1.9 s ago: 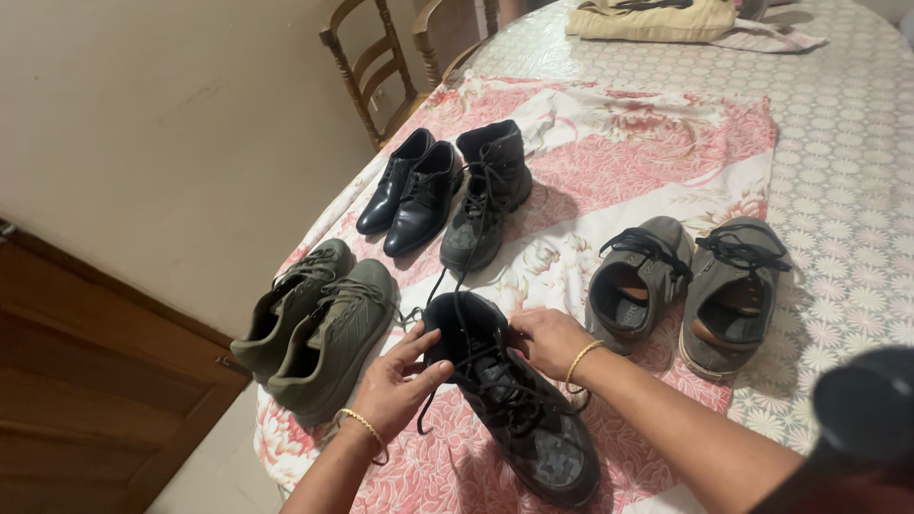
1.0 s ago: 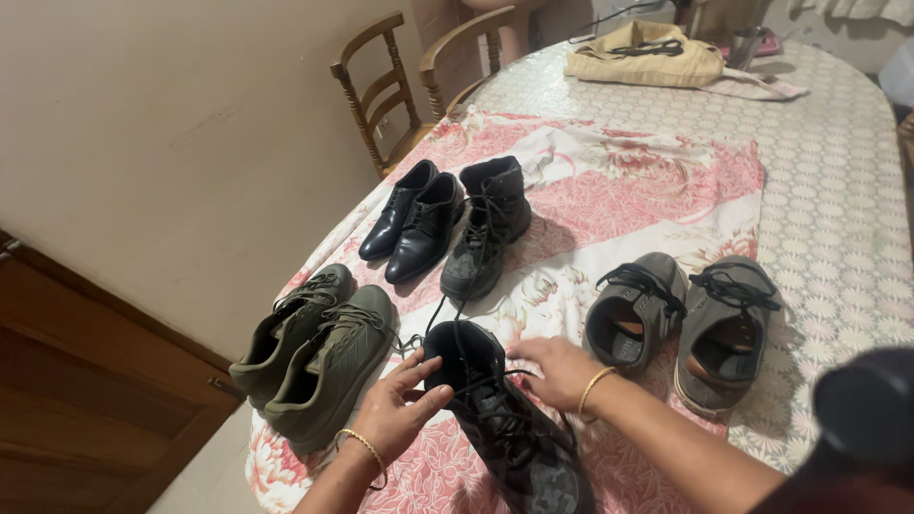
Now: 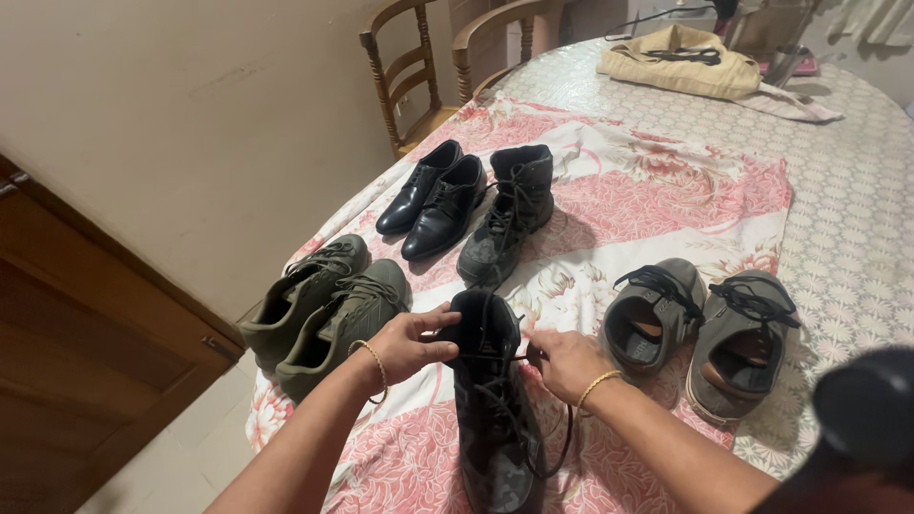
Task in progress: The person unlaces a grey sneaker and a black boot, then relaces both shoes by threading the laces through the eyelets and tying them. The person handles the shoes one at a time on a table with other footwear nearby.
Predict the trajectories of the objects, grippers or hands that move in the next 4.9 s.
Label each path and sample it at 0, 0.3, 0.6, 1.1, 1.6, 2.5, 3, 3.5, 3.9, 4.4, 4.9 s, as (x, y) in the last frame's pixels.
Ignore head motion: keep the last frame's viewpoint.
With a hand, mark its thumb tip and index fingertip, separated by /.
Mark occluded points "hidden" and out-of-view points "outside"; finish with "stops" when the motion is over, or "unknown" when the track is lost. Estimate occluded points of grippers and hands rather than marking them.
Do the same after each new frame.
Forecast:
black camouflage boot: (494, 403) (490, 408) (490, 410) (488, 414) (484, 413) (490, 412) (490, 414) (487, 418) (478, 415) (484, 419) (494, 419)
black boot lace: (517, 360) (505, 358) (506, 364) (533, 373) (549, 386) (535, 432) (535, 432) (535, 432) (476, 415) (487, 420) (491, 420)
left hand: (454, 351)/(461, 315) (456, 346)/(452, 307) (455, 346)/(450, 309) (447, 350)/(447, 316) (410, 357)/(409, 351) (454, 375)/(458, 349) (440, 369)/(452, 359) (426, 371)/(420, 341) (434, 408)/(437, 388) (445, 386)/(451, 375) (451, 397)/(458, 378)
right hand: (527, 361)/(524, 333) (538, 355)/(536, 349) (541, 358)/(541, 353) (595, 375)/(593, 371) (654, 391)/(657, 384) (506, 346)/(518, 333) (525, 348)/(516, 331) (503, 383)/(493, 378) (491, 397)/(484, 396) (495, 363)/(455, 320) (496, 382)/(486, 371)

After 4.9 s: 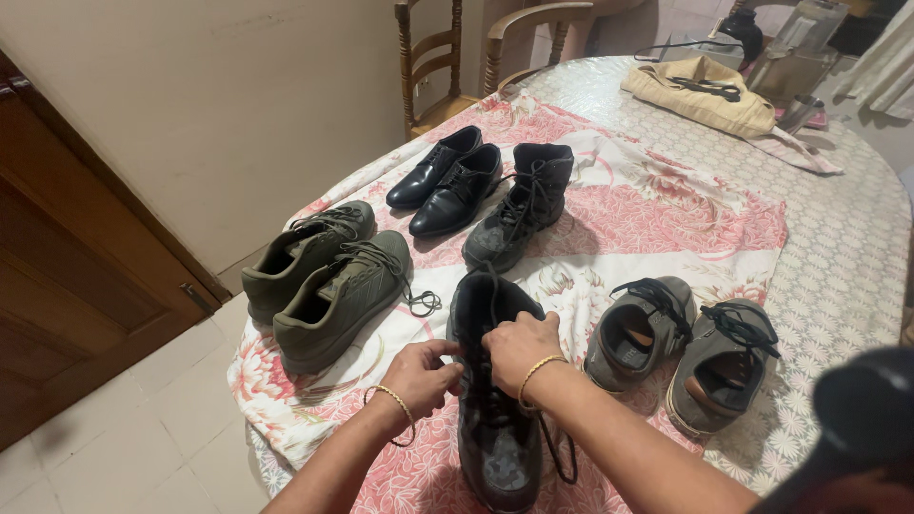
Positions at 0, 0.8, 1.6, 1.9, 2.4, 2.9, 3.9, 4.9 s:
black boot lace: (493, 397) (526, 346) (497, 407) (493, 399) (496, 386) (492, 386) (488, 390) (499, 386)
left hand: (458, 368)/(466, 353) (446, 369)/(453, 370) (458, 365)/(447, 377) (461, 385)/(457, 391) (453, 356)/(453, 364) (438, 399)/(440, 409) (433, 430)/(429, 436) (458, 358)/(451, 350)
right hand: (503, 361)/(493, 351) (628, 302)/(617, 278) (454, 343)/(473, 335) (462, 339)/(481, 328) (511, 315)/(498, 302) (513, 317)/(503, 309) (516, 317)/(504, 309) (522, 323)/(518, 309)

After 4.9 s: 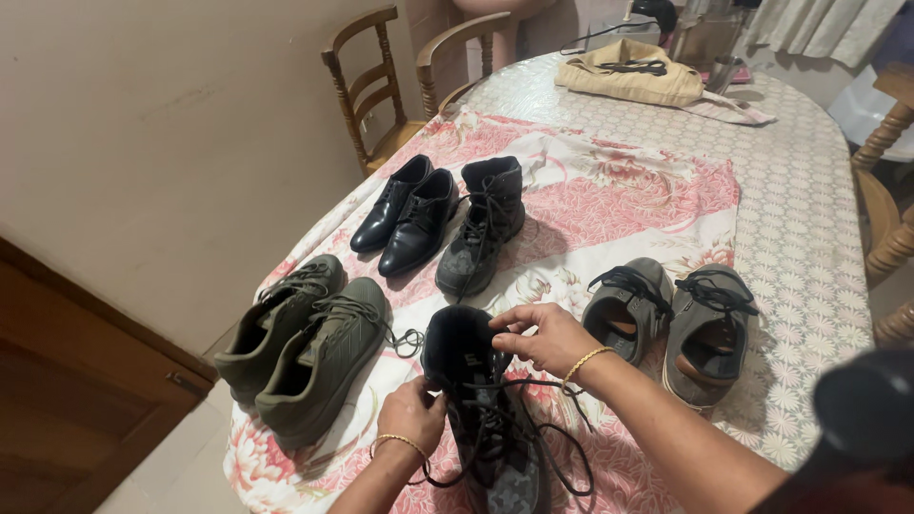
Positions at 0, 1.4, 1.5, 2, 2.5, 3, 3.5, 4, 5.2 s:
black boot lace: (493, 411) (438, 413) (437, 415) (440, 420) (435, 426) (454, 417) (440, 433) (449, 477) outside
left hand: (446, 394)/(437, 386) (417, 448)/(420, 449) (416, 463)/(417, 467) (420, 485)/(417, 483) (417, 455)/(413, 425) (449, 404)/(444, 392) (417, 475)/(429, 470) outside (476, 508)/(496, 504)
right hand: (498, 345)/(492, 331) (503, 368)/(506, 371) (504, 367)/(505, 370) (506, 366)/(504, 368) (506, 365)/(508, 369) (505, 363)/(511, 378) (505, 361)/(512, 380) (499, 356)/(507, 377) (480, 458)/(484, 446)

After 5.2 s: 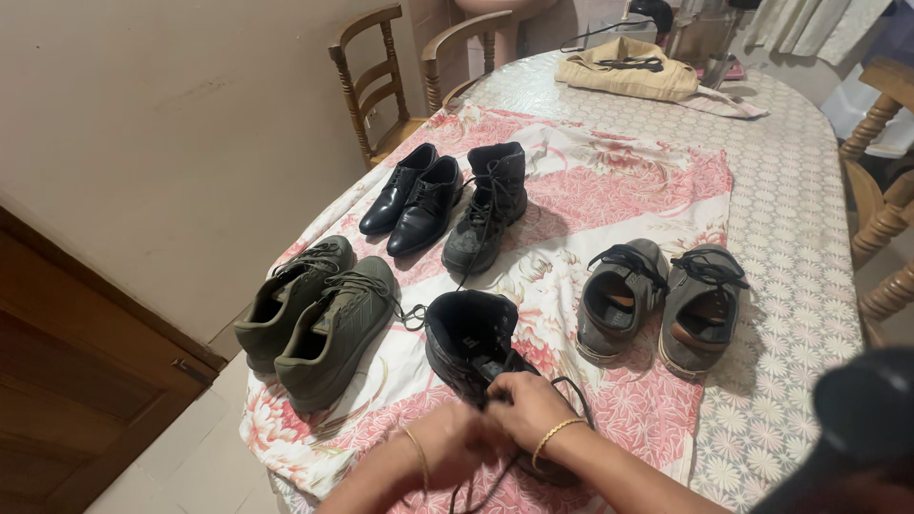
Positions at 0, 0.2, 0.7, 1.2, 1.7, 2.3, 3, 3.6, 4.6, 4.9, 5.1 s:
black camouflage boot: (486, 364) (494, 366) (485, 355) (503, 364) (485, 380) (471, 385) (478, 385) (468, 367) (487, 379) (478, 370) (468, 363)
black boot lace: (486, 478) (483, 444) (508, 344) (524, 368) (524, 368) (487, 365) (488, 361) (497, 357) (509, 361) (499, 361) (493, 371)
left hand: (485, 445)/(503, 442) (444, 370)/(475, 343) (464, 362)/(451, 355) (461, 380)/(482, 370) (437, 390)/(454, 375) (437, 389)/(448, 361) (430, 389)/(448, 363) (423, 393)/(469, 379) (431, 370)/(465, 372) (440, 372)/(455, 358) (432, 374)/(446, 354)
right hand: (487, 405)/(490, 396) (491, 396)/(490, 404) (497, 384)/(496, 382) (547, 431)/(539, 421) (540, 400)/(528, 372) (474, 406)/(501, 404) (512, 355)/(506, 363) (504, 409)/(487, 402) (532, 379)/(523, 386) (506, 382)/(503, 370) (499, 416)/(496, 408)

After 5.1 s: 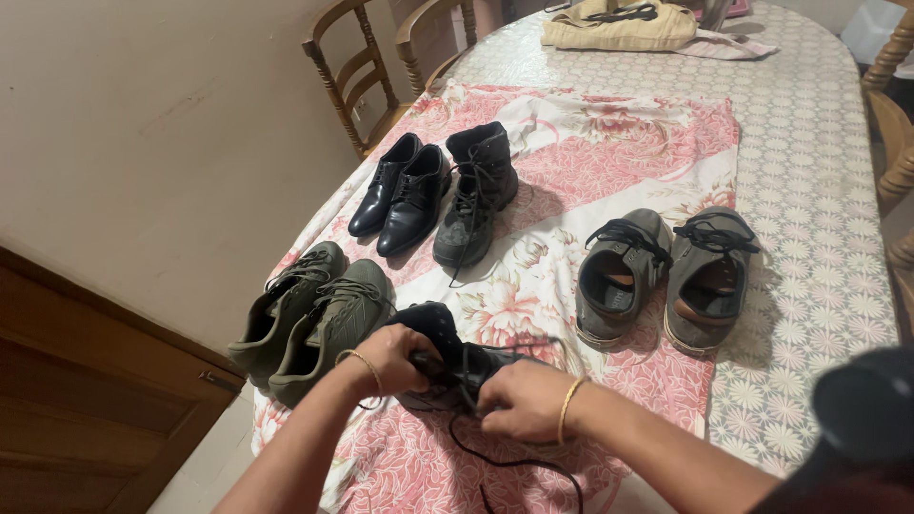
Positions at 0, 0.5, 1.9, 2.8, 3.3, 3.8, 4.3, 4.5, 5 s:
black camouflage boot: (460, 371) (487, 387) (461, 379) (458, 378) (454, 383) (444, 379) (449, 380) (459, 390) (439, 386)
black boot lace: (471, 393) (455, 417) (461, 424) (464, 418) (456, 419) (446, 424) (440, 429) (443, 423) (430, 437)
left hand: (422, 388)/(437, 363) (440, 378)/(440, 354) (416, 392)/(413, 395) (437, 357)/(426, 349) (434, 348)/(418, 335) (430, 349)/(413, 337) (429, 347)/(413, 330) (428, 349)/(415, 334) (426, 348)/(409, 341)
right hand: (492, 429)/(491, 418) outside (507, 391)/(497, 391) (482, 397)/(480, 383) (477, 392)/(484, 386) (465, 401)/(473, 384) (491, 428)/(492, 422) (495, 396)/(492, 394) (461, 402)/(469, 397)

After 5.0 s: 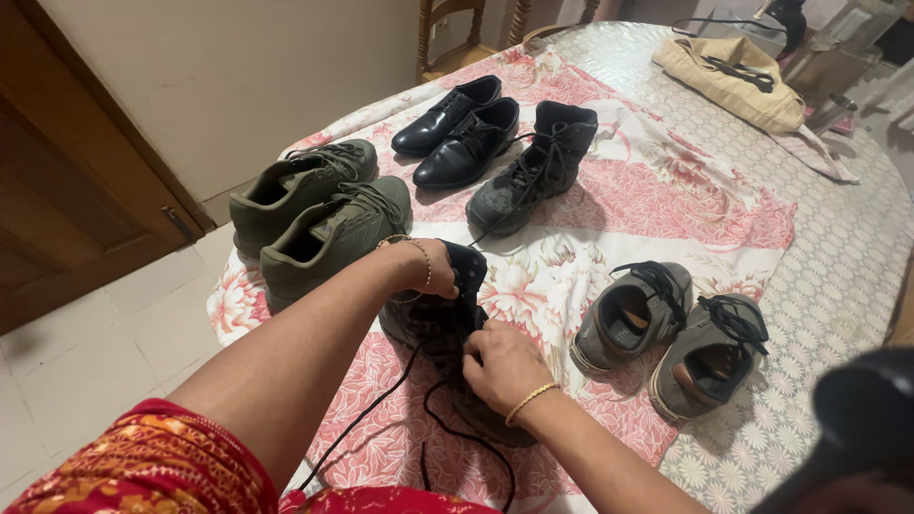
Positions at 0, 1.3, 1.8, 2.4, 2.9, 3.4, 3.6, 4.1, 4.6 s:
black camouflage boot: (446, 336) (476, 342) (464, 316) (465, 325) (472, 335) (458, 320) (452, 322) (468, 331) (453, 319)
black boot lace: (443, 378) (488, 360) (478, 347) (487, 343) (504, 340) (469, 354) (461, 360) (482, 352) (454, 359)
left hand: (452, 295)/(434, 281) (465, 292)/(447, 271) (467, 287)/(446, 270) (460, 282)/(436, 267) stops
right hand: (466, 359)/(473, 358) (523, 363)/(527, 355) (483, 357)/(501, 336) (507, 355)/(511, 349) (536, 342)/(541, 339) (479, 346)/(490, 342) (480, 344)/(488, 340) (518, 409)/(527, 401) (466, 343)/(486, 337)

